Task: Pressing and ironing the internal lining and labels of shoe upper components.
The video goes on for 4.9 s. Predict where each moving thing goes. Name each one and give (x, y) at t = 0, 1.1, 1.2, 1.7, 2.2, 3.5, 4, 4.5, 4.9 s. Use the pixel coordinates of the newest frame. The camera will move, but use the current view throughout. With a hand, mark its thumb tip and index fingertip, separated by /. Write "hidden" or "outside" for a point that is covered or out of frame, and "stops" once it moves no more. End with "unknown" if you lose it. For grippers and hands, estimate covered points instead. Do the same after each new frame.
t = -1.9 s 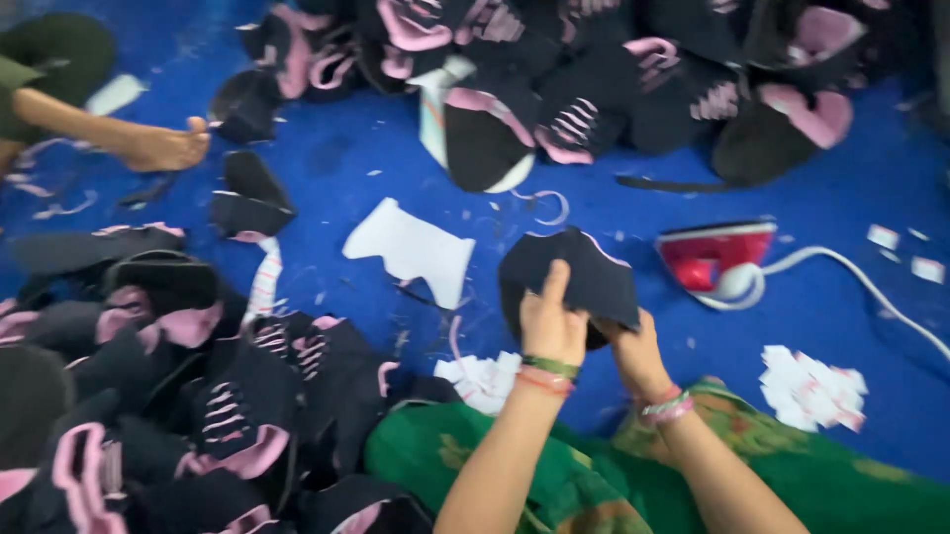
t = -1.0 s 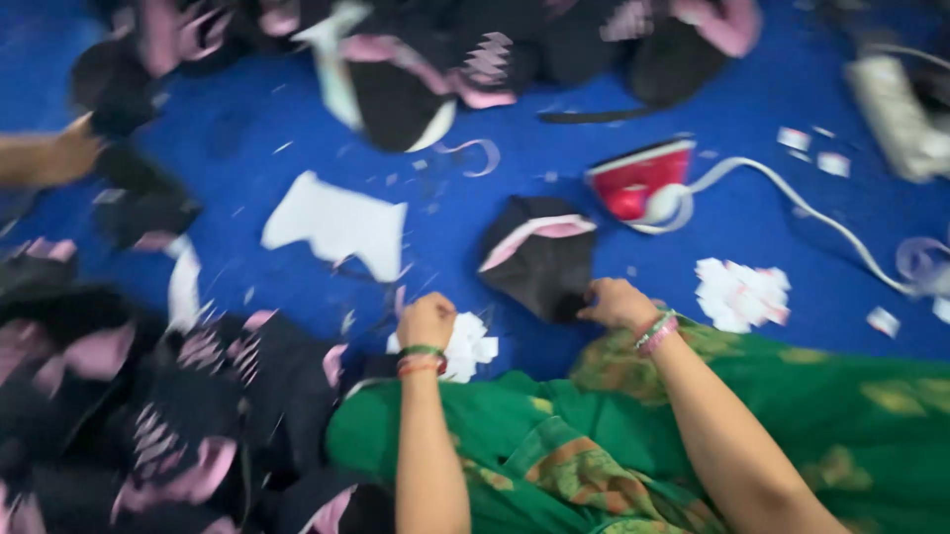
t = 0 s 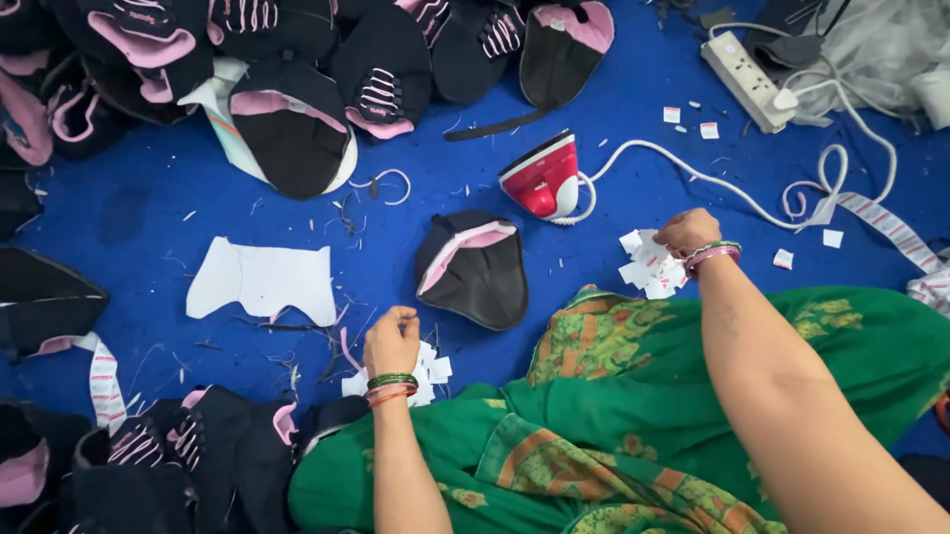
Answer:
small white label: hidden (489, 299) (482, 309) (477, 311) hidden (450, 245) stops
left hand: (413, 318)/(410, 312) (459, 298)/(475, 301) (471, 313)/(474, 302) (467, 305)/(474, 299) (449, 261)/(456, 255) (441, 275)/(441, 246) (445, 270)/(442, 245) stops
right hand: (656, 238)/(662, 235) (507, 309)/(502, 303) (501, 320)/(493, 314) (487, 280)/(478, 262) (468, 297)/(455, 267) (469, 293)/(456, 248) (470, 285)/(449, 235) (527, 241)/(539, 229) (565, 179)/(592, 152)

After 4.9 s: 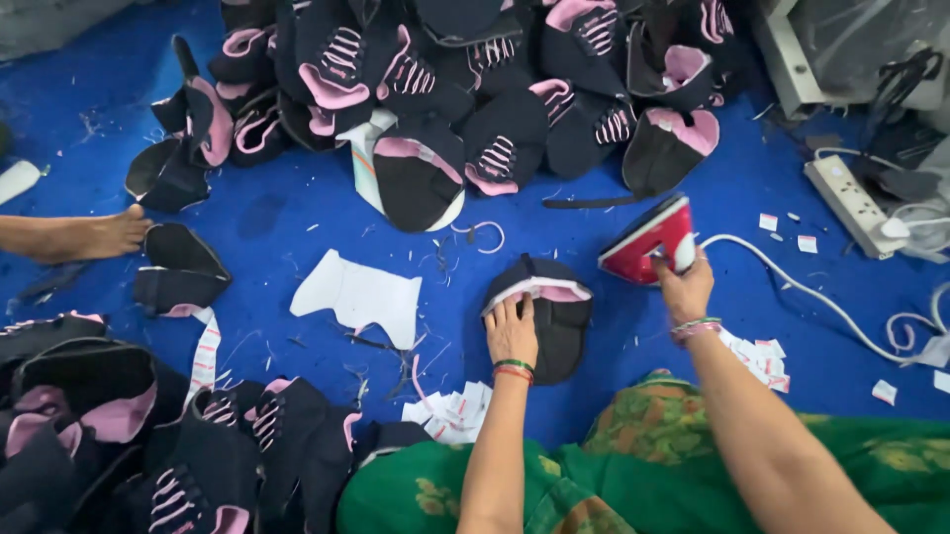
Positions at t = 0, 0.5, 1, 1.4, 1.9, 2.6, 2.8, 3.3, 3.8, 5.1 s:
red and white electric iron: (652, 243) (648, 308) (589, 311) (594, 315) (582, 319) (587, 323) (575, 320) (601, 329) (573, 312) (580, 319)
left hand: (526, 317)/(526, 292) (521, 320)/(526, 290) (528, 317)/(524, 290) (527, 319)/(522, 292) (510, 324)/(499, 302) (529, 332)/(501, 299) stops
right hand: (654, 259)/(685, 240) (619, 303)/(629, 269) (549, 305)/(564, 282) (559, 306)/(572, 276) (546, 305)/(555, 279) (550, 314)/(563, 288) (541, 305)/(552, 280) (563, 332)/(571, 307) (534, 296)/(546, 277) (544, 311)/(555, 284)

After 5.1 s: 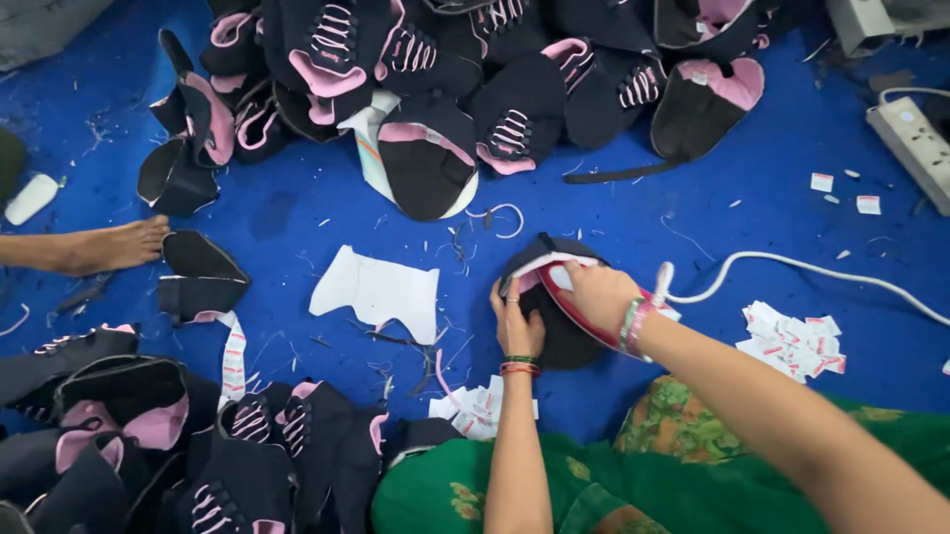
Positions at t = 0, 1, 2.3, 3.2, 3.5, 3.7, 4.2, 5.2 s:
navy shoe upper with pink lining: (233, 488) (233, 488) (233, 488) (233, 488) (197, 485) (213, 395) (558, 282) (555, 293)
red and white electric iron: (597, 304) (601, 299) (705, 226) (685, 238) stops
left hand: (533, 312)/(513, 273) (536, 304)/(539, 275) (550, 308)/(495, 296) (363, 279)/(310, 250) (148, 444)/(128, 419) (149, 392)/(129, 368) (516, 331)/(496, 302) (535, 340)/(531, 306)
right hand: (559, 294)/(571, 264) (561, 279)/(577, 260) (678, 250)/(696, 240) (611, 309)/(614, 305) (601, 314)/(602, 307) (550, 364)/(547, 355) (580, 318)/(580, 277) (736, 302)/(745, 296)

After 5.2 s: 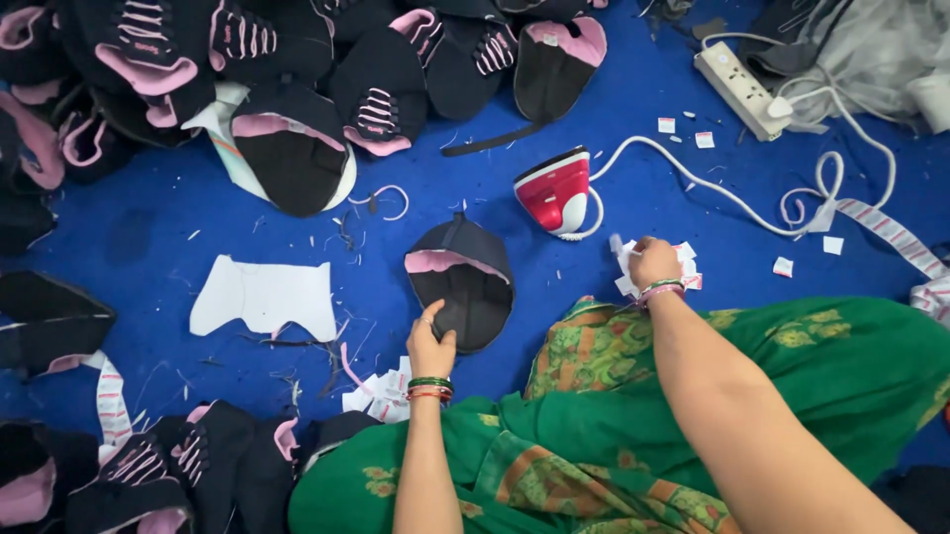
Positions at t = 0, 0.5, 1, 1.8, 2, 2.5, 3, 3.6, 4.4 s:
navy shoe upper with pink lining: (462, 282) (467, 286) (480, 285) (445, 291) (446, 291) (446, 293) (447, 283) (453, 284) (458, 280)
small white label: hidden (560, 261) (460, 328) (449, 287) (448, 277) (446, 269) (445, 260) stops
left hand: (451, 332)/(440, 299) (450, 334)/(443, 304) (451, 317)/(451, 309) (439, 285)/(440, 280) (437, 273)/(442, 269) (438, 273)/(439, 272) (457, 302)/(443, 271) stops
right hand: (630, 257)/(636, 250) (568, 259)/(563, 264) (487, 314)/(481, 296) (467, 318)/(449, 290) (472, 318)/(451, 292) (462, 322)/(449, 282) (465, 298)/(452, 269) (472, 301)/(452, 264) (473, 303)/(450, 262)

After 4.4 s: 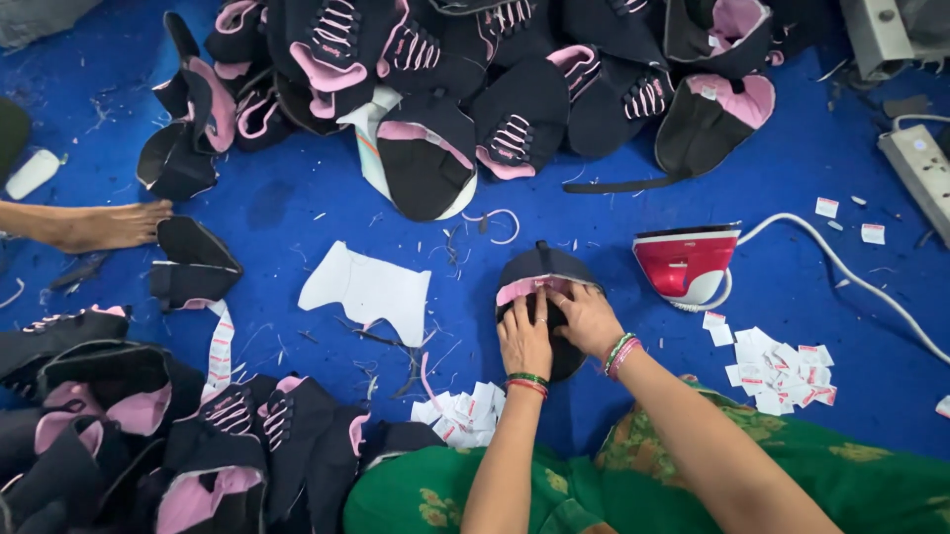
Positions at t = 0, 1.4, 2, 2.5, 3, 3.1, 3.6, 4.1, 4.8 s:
red and white electric iron: (686, 266) (686, 266) (690, 273) (630, 351) (593, 329) (598, 332) (586, 335) (584, 328) (613, 343)
left hand: (540, 324)/(540, 287) (537, 310)/(539, 281) (538, 304)/(542, 273) (537, 304)/(544, 271) (537, 310)/(538, 275) (536, 310)/(538, 274) (539, 320)/(539, 286) (530, 325)/(520, 310) (534, 336)/(510, 296)
right hand: (560, 333)/(546, 287) (558, 315)/(556, 291) (685, 297)/(709, 282) (612, 326)/(616, 281) (575, 302)/(580, 268) (583, 302)/(587, 270) (559, 302)/(571, 275) (556, 298)/(567, 276) (573, 324)/(575, 298)

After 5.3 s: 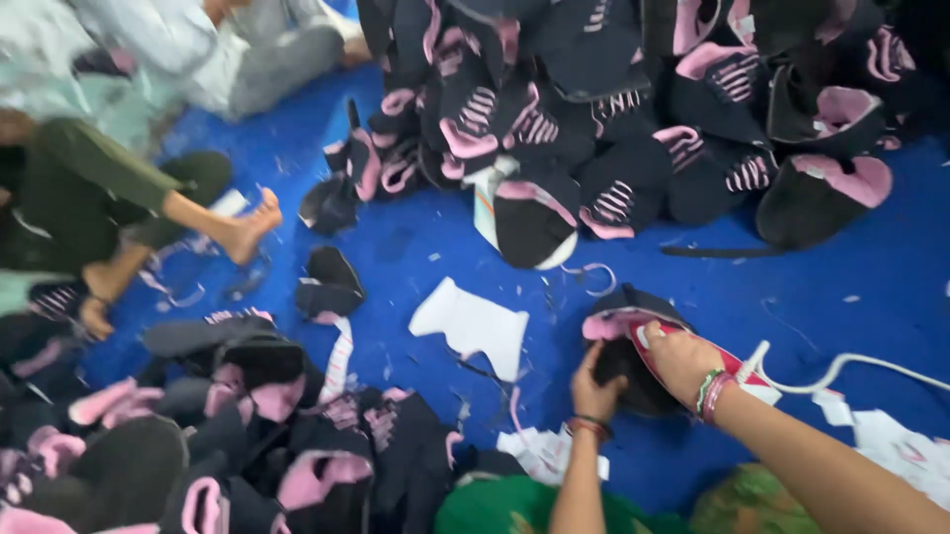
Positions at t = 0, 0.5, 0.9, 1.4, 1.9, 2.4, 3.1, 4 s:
red and white electric iron: (693, 365) (687, 369) (690, 362) (702, 368) (704, 376) (680, 365) (748, 347) (758, 300)
left hand: (624, 380)/(602, 339) (627, 381)/(604, 338) (624, 379)/(605, 338) (625, 378)/(607, 337) (624, 386)/(608, 345) (609, 376)/(598, 338) (670, 370)/(640, 327) (639, 368)/(607, 342)
right hand: (663, 347)/(656, 323) (659, 344)/(664, 330) (679, 341)/(668, 320) (674, 349)/(672, 326) (681, 342)/(680, 328) (651, 333)/(653, 321) (730, 332)/(750, 309) (757, 317)/(783, 313)

